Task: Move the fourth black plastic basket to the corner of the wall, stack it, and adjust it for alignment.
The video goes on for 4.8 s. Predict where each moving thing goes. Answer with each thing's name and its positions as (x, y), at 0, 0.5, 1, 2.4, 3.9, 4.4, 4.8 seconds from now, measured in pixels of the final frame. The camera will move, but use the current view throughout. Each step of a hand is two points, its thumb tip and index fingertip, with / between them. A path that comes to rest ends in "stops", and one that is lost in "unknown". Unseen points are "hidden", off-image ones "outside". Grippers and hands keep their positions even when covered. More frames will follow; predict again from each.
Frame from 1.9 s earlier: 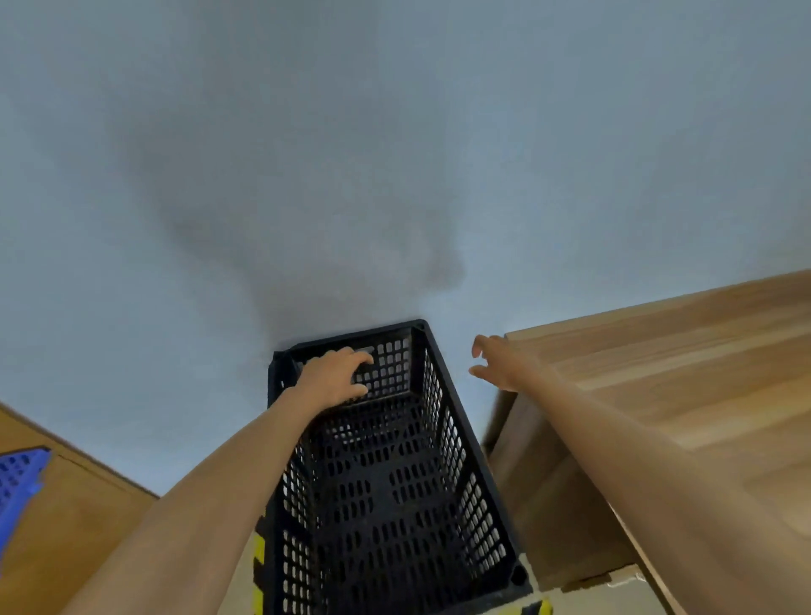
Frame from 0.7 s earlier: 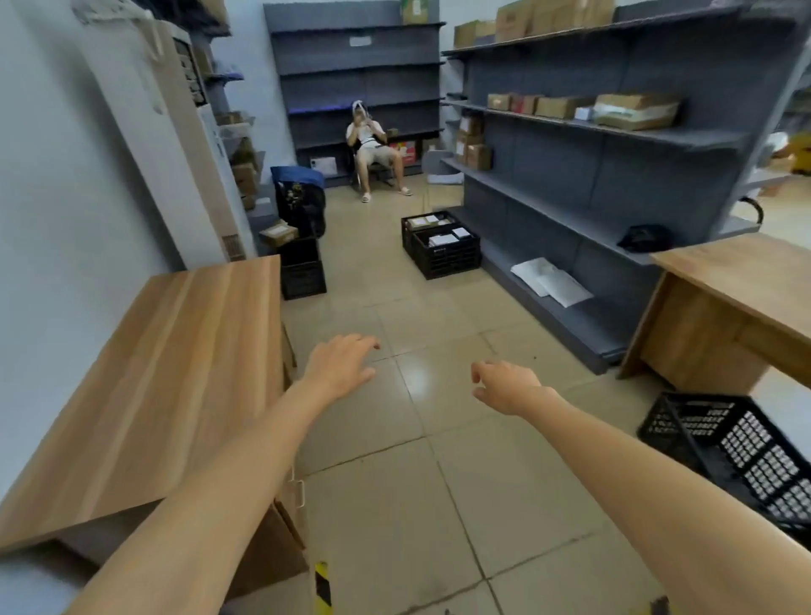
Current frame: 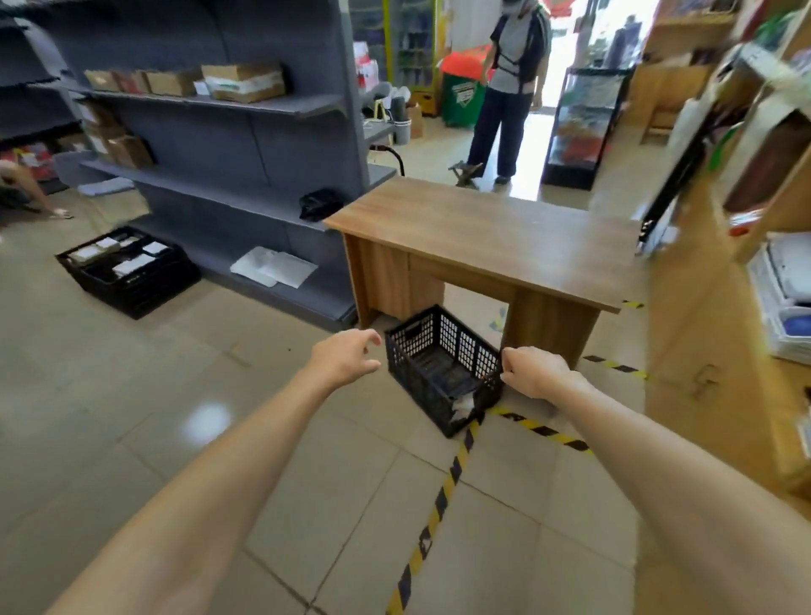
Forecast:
left hand: (383, 363)/(380, 342) (426, 298)/(429, 287) (474, 283)/(474, 275) (409, 292)/(401, 292) (417, 358)/(414, 362) (423, 357)/(414, 370) (406, 367)/(401, 378)
right hand: (502, 369)/(509, 369) (524, 301)/(529, 304) (569, 284)/(576, 287) (444, 270)/(446, 272) (468, 332)/(476, 323) (469, 334)/(476, 337) (457, 336)/(461, 340)

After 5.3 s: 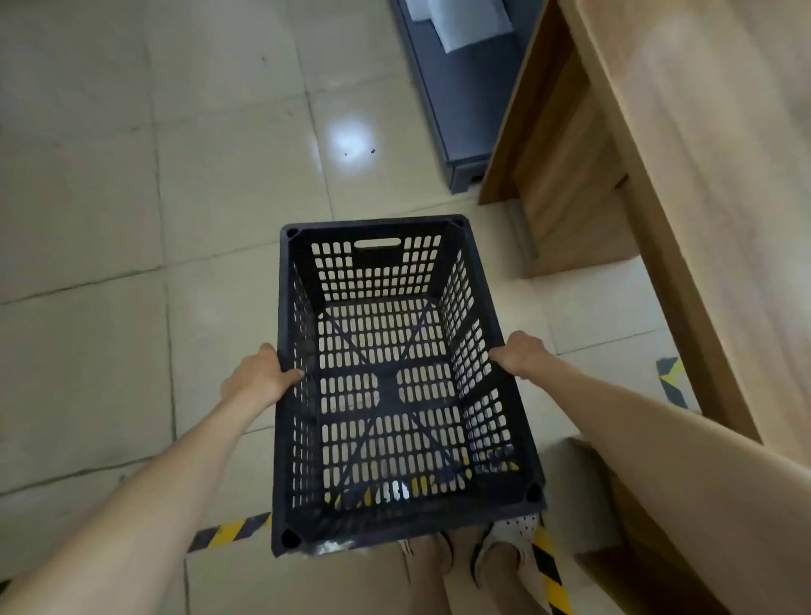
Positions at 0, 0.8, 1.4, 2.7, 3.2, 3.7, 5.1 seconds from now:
black plastic basket with torn white label: (395, 387) (45, 511) outside hidden hidden hidden hidden
left hand: (302, 368)/(276, 364) outside outside unknown
right hand: (492, 350)/(503, 355) (246, 265)/(275, 251) outside unknown

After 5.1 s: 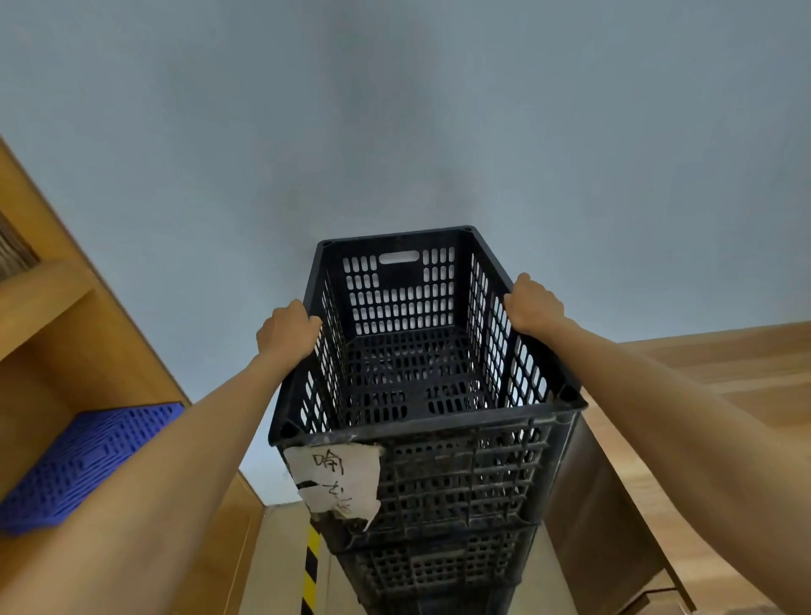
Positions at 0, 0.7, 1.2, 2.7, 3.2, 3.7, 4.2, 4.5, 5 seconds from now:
black plastic basket with torn white label: (416, 387) (423, 389) (430, 399) (427, 426) (442, 405) (437, 392) (457, 385) (485, 374) (504, 363)
black plastic basket: (433, 558) (433, 558) (433, 558) (433, 558) (433, 558) (433, 558) (494, 511) (494, 482) (502, 471)
black plastic basket: (437, 605) (437, 605) (437, 605) (437, 605) (437, 605) (437, 605) (598, 571) (623, 523) (650, 491)
black plastic basket: outside outside outside outside hidden hidden hidden (655, 551) (682, 514)
left hand: (308, 318)/(300, 325) (320, 367)/(303, 320) (296, 399)/(293, 349) (411, 388)/(416, 378) (570, 326)/(511, 311) (557, 341)/(524, 344) (565, 328)/(530, 336) (544, 334)/(520, 338) (550, 329)/(525, 360)
right hand: (512, 296)/(521, 293) (523, 337)/(527, 288) (529, 351)/(522, 315) (585, 377)/(573, 350) (608, 342)/(586, 303) (527, 301)/(502, 276) (521, 292)/(496, 272) (533, 305)/(502, 277) (537, 315)/(502, 282)

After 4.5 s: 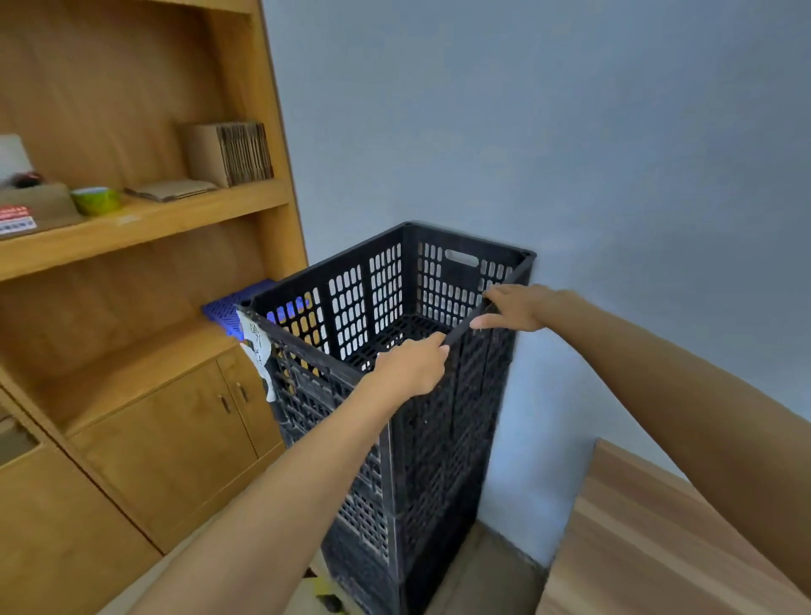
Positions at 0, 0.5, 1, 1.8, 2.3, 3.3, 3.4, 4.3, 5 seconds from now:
black plastic basket with torn white label: (387, 349) (402, 348) (405, 345) (370, 366) (355, 384) (353, 368) (344, 363) (307, 318) (301, 299)
black plastic basket: (412, 476) (421, 477) (420, 476) (414, 491) (411, 508) (398, 505) (393, 502) (374, 477) (361, 455)
black plastic basket: (405, 539) (457, 546) (460, 535) (366, 590) outside (306, 574) (287, 562) (233, 460) (226, 415)
black plastic basket: (408, 581) (436, 586) (436, 582) (401, 609) outside (372, 609) (360, 602) (324, 544) (311, 510)
left hand: (443, 343)/(440, 343) (450, 342)/(423, 358) (434, 344)/(415, 347) (369, 370)/(343, 379) (306, 372)/(300, 380) (293, 347)/(259, 378) (284, 341)/(257, 371) (256, 275)/(236, 307) (264, 257)/(242, 278)
right hand: (469, 322)/(490, 296) (464, 331)/(487, 301) (461, 337)/(499, 313) (399, 365)/(468, 357) (351, 377)/(427, 354) (388, 349)/(437, 345) (377, 346)/(429, 340) (309, 314)/(362, 335) (282, 291)/(332, 284)

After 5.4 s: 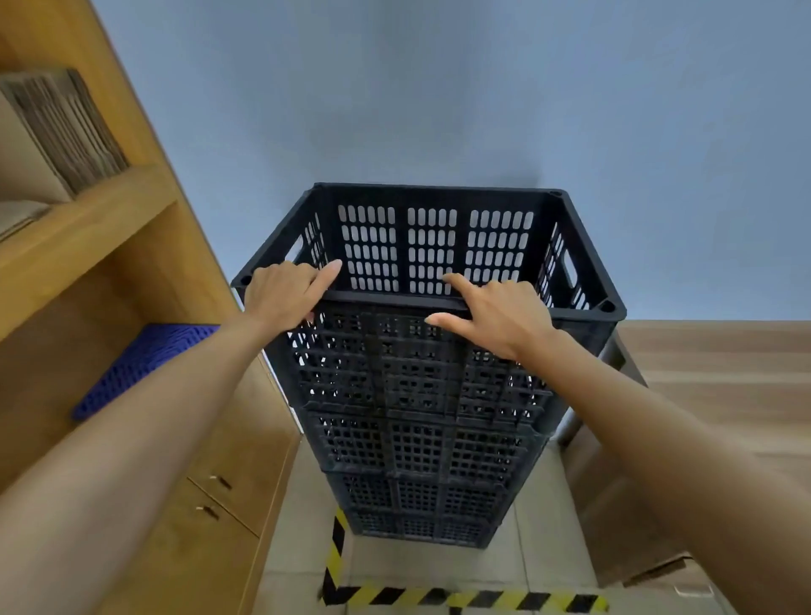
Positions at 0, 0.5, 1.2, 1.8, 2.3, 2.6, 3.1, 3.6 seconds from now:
black plastic basket with torn white label: (428, 304) (436, 292) (484, 308) (500, 293) (501, 288) (512, 282) (519, 293) (517, 291)
black plastic basket: (424, 444) (433, 436) (484, 460) (483, 438) (487, 431) (501, 423) (511, 442) (517, 440)
black plastic basket: (421, 495) (425, 483) (485, 510) (480, 488) (480, 479) (496, 472) (512, 496) (519, 497)
black plastic basket: (418, 527) (422, 516) (488, 545) (478, 522) (477, 511) (495, 506) (510, 534) (523, 535)
left hand: (335, 264)/(300, 301) (371, 280)/(332, 299) (446, 308)/(389, 331) (438, 285)/(393, 288) (446, 278)/(396, 290) (469, 270)/(419, 288) (469, 282)/(424, 293) (461, 278)/(431, 286)
right hand: (429, 318)/(448, 270) (451, 305)/(478, 288) (520, 314)/(550, 295) (512, 308)/(557, 304) (518, 296)/(550, 286) (539, 289)/(557, 261) (539, 299)/(571, 282) (550, 295)/(574, 279)

